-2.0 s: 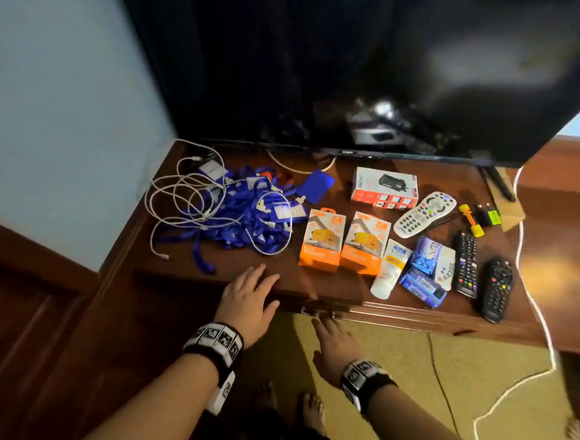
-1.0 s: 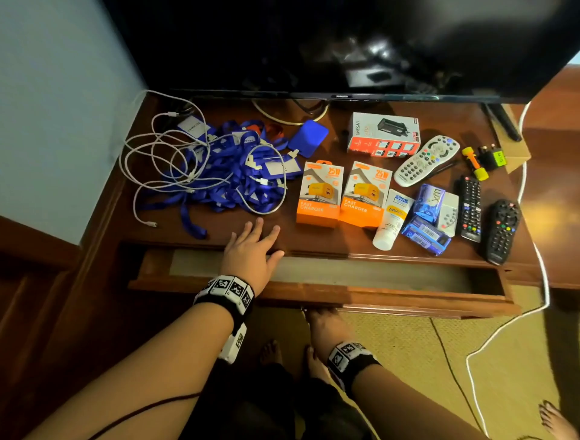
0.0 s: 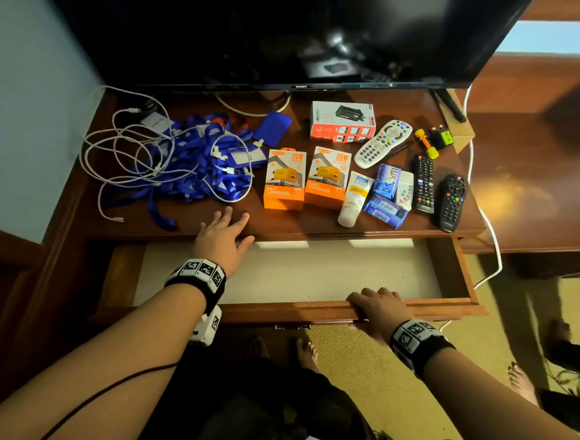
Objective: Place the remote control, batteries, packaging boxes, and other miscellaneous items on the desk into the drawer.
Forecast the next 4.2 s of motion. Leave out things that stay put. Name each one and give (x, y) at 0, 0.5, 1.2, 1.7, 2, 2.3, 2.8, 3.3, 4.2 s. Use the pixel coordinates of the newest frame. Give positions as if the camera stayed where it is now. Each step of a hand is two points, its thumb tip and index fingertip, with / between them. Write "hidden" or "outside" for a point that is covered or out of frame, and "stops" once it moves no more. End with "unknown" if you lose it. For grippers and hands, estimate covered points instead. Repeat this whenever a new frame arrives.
wooden drawer: (290, 279) (296, 317) (289, 308) stops
rounded black remote: (451, 203) (451, 203) (451, 203) (458, 202) (468, 247) (449, 286) (428, 298) (435, 307) (444, 313)
rectangular black remote: (424, 184) (424, 184) (424, 184) (424, 184) (424, 184) (431, 176) (445, 222) (388, 297) (409, 307)
left hand: (250, 234)/(244, 211) (250, 234)/(244, 213) (264, 238)/(247, 215) (422, 206)/(407, 197) (451, 192)/(424, 171) (427, 195)/(411, 177) (439, 239)/(422, 218) (403, 326)/(382, 316) (419, 304)/(395, 283)
right hand: (349, 323)/(348, 302) (363, 396)/(355, 366) (431, 229)/(453, 221) (445, 222)/(456, 226) (460, 270)/(470, 265) (450, 314)/(462, 301) (435, 309)/(433, 311) (434, 311)/(441, 310) (407, 191)/(426, 165)

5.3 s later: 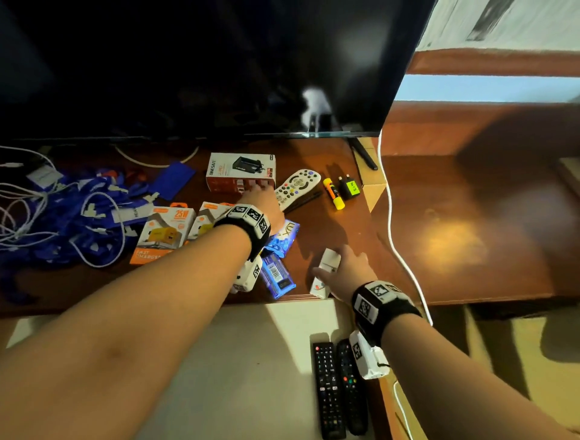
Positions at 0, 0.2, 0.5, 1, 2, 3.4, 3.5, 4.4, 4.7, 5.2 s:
small white remote: (325, 272) (323, 273) (326, 277) (357, 305) (328, 359) (282, 434) (281, 435) (285, 426) stops
large white remote: (292, 192) (289, 191) (278, 192) (281, 389) (306, 391) (305, 396) (304, 400) (306, 399) (307, 401) (304, 394)
left hand: (279, 215)/(265, 187) (281, 210)/(264, 193) (284, 212)/(266, 211) (277, 432)/(263, 412) (303, 418)/(299, 411) (289, 397)/(283, 368) (291, 395)/(284, 373) (301, 381)/(303, 336) (299, 382)/(300, 338) (253, 317)/(251, 309)
right hand: (316, 269)/(336, 255) (306, 278)/(336, 259) (314, 283)/(337, 263) (342, 309)/(362, 280) (315, 364)/(328, 324) (300, 383)/(289, 336) (305, 380)/(293, 337) (336, 376)/(333, 367) (328, 368)/(330, 348) (330, 217)/(340, 194)

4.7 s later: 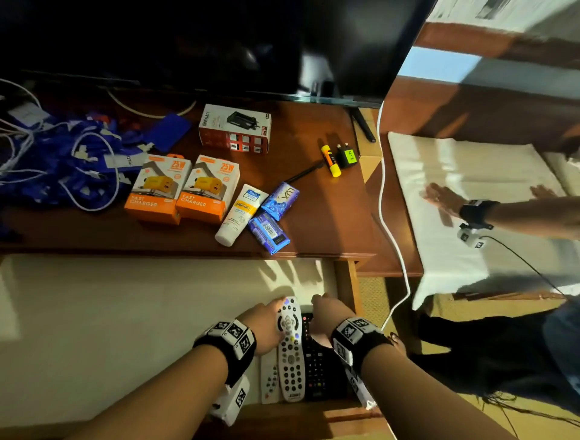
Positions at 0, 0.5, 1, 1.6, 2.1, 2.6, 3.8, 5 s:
yellow glue stick: (331, 161) (331, 161) (327, 164) (323, 248) hidden hidden hidden hidden
black plug adapter with green label: (347, 157) (347, 157) (344, 195) (338, 251) hidden hidden (318, 299) (318, 299)
black pen: (304, 172) (304, 172) (304, 172) (311, 197) (320, 228) (275, 277) (301, 272) hidden
left hand: (285, 332)/(287, 295) (248, 264)/(246, 256) (280, 193)/(280, 190) (297, 183)/(297, 173) (306, 245)/(305, 241) (271, 287)/(265, 289) (300, 274)/(290, 272) (230, 227)/(227, 229)
right hand: (313, 321)/(315, 305) (327, 180)/(338, 159) (327, 170)/(338, 164) (327, 263)/(340, 257) (309, 286)/(309, 282) (312, 284)/(318, 278) (321, 278)/(321, 286) (258, 250)/(281, 228)

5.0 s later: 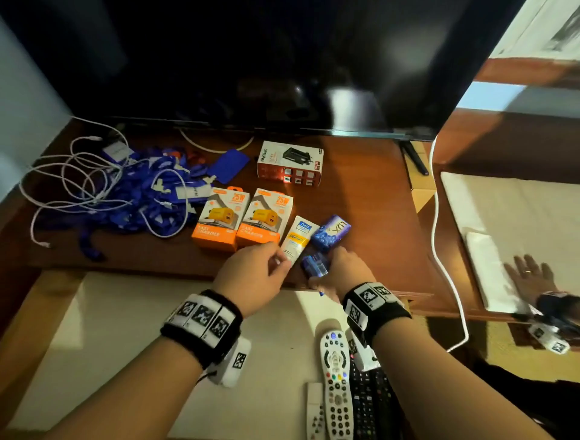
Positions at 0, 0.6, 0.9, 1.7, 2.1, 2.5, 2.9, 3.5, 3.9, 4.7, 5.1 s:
blue soap bar pack: (316, 269) (348, 331) (303, 355) (289, 418) stops
blue Lux soap bar pack: (331, 232) (346, 234) (275, 334) (278, 354) (299, 364) (294, 369) stops
white and yellow tube: (295, 243) (295, 243) (295, 243) (295, 243) (295, 243) (289, 247) (301, 288) (257, 389) (256, 403) (245, 398) (245, 398)
orange charger box: (265, 219) (265, 219) (265, 219) (265, 219) (265, 219) (265, 219) (265, 219) (265, 226) (272, 231) (228, 387) (228, 399)
left hand: (288, 262)/(285, 263) (345, 250)/(340, 221) (283, 350)/(290, 299) (288, 374)/(275, 344) (309, 374)/(298, 348) (286, 348)/(282, 329) (260, 231)/(248, 221) (259, 258)/(276, 196) (274, 272)/(284, 204) (223, 436)/(247, 349) (234, 408)/(247, 353)
right hand: (310, 283)/(332, 261) (338, 345)/(350, 319) (298, 372)/(306, 343) (305, 365)/(307, 360) (308, 241)/(320, 237) (278, 242)/(305, 227) (292, 294)/(318, 276) (259, 388)/(264, 345) (257, 401)/(270, 355) (253, 263)/(249, 258) (206, 253)/(215, 190)

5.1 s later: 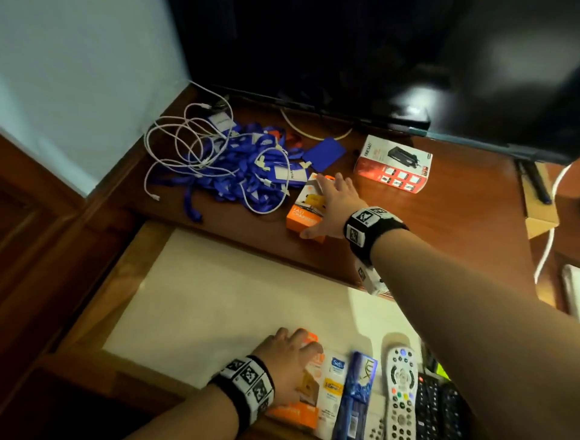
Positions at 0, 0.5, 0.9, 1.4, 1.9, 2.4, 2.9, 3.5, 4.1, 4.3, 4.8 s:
orange charger box: (311, 207) (330, 257) (310, 324) (256, 344) (253, 365) (254, 372) stops
white and red charger box: (393, 164) (393, 164) (396, 164) (372, 187) (268, 266) (271, 300) (308, 314) (306, 310) (305, 311) (304, 309) (299, 320)
left hand: (303, 395)/(318, 345) (344, 173)/(331, 151) (367, 194)/(392, 144) (351, 204)/(356, 170) (247, 308)/(242, 261) (251, 331)/(253, 294) (290, 327)/(301, 299) (270, 325)/(267, 303) (249, 363)/(244, 349) (258, 358)/(242, 342) (280, 313)/(286, 286)
right hand: (302, 238)/(318, 177) (317, 301)/(339, 231) (299, 375)/(311, 285) (251, 392)/(245, 306) (253, 400)/(242, 332) (231, 382)/(242, 342) (349, 391)/(346, 378) (313, 366)/(316, 335) (322, 332)/(335, 311) (321, 320)/(340, 290) (319, 332)/(327, 299)

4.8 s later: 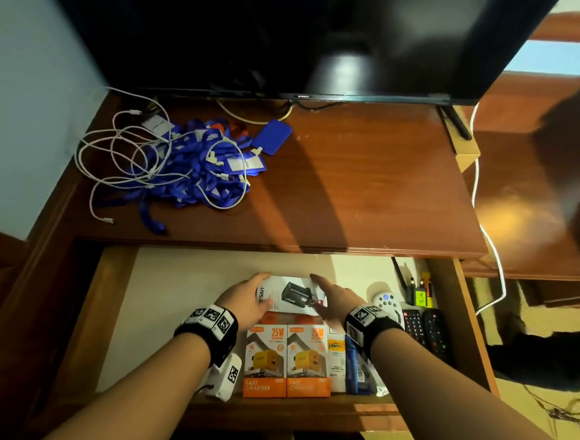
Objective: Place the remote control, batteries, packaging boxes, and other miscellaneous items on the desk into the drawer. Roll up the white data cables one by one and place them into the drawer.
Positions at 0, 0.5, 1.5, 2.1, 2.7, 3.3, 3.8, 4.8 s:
white data cable: (223, 173) (208, 152) (162, 87) outside outside hidden outside hidden
left hand: (272, 297)/(270, 271) (264, 303)/(270, 269) (140, 172)/(115, 134) (161, 64)/(159, 73) outside unknown
right hand: (311, 304)/(310, 272) (314, 294)/(313, 269) (152, 65)/(161, 77) outside outside outside unknown

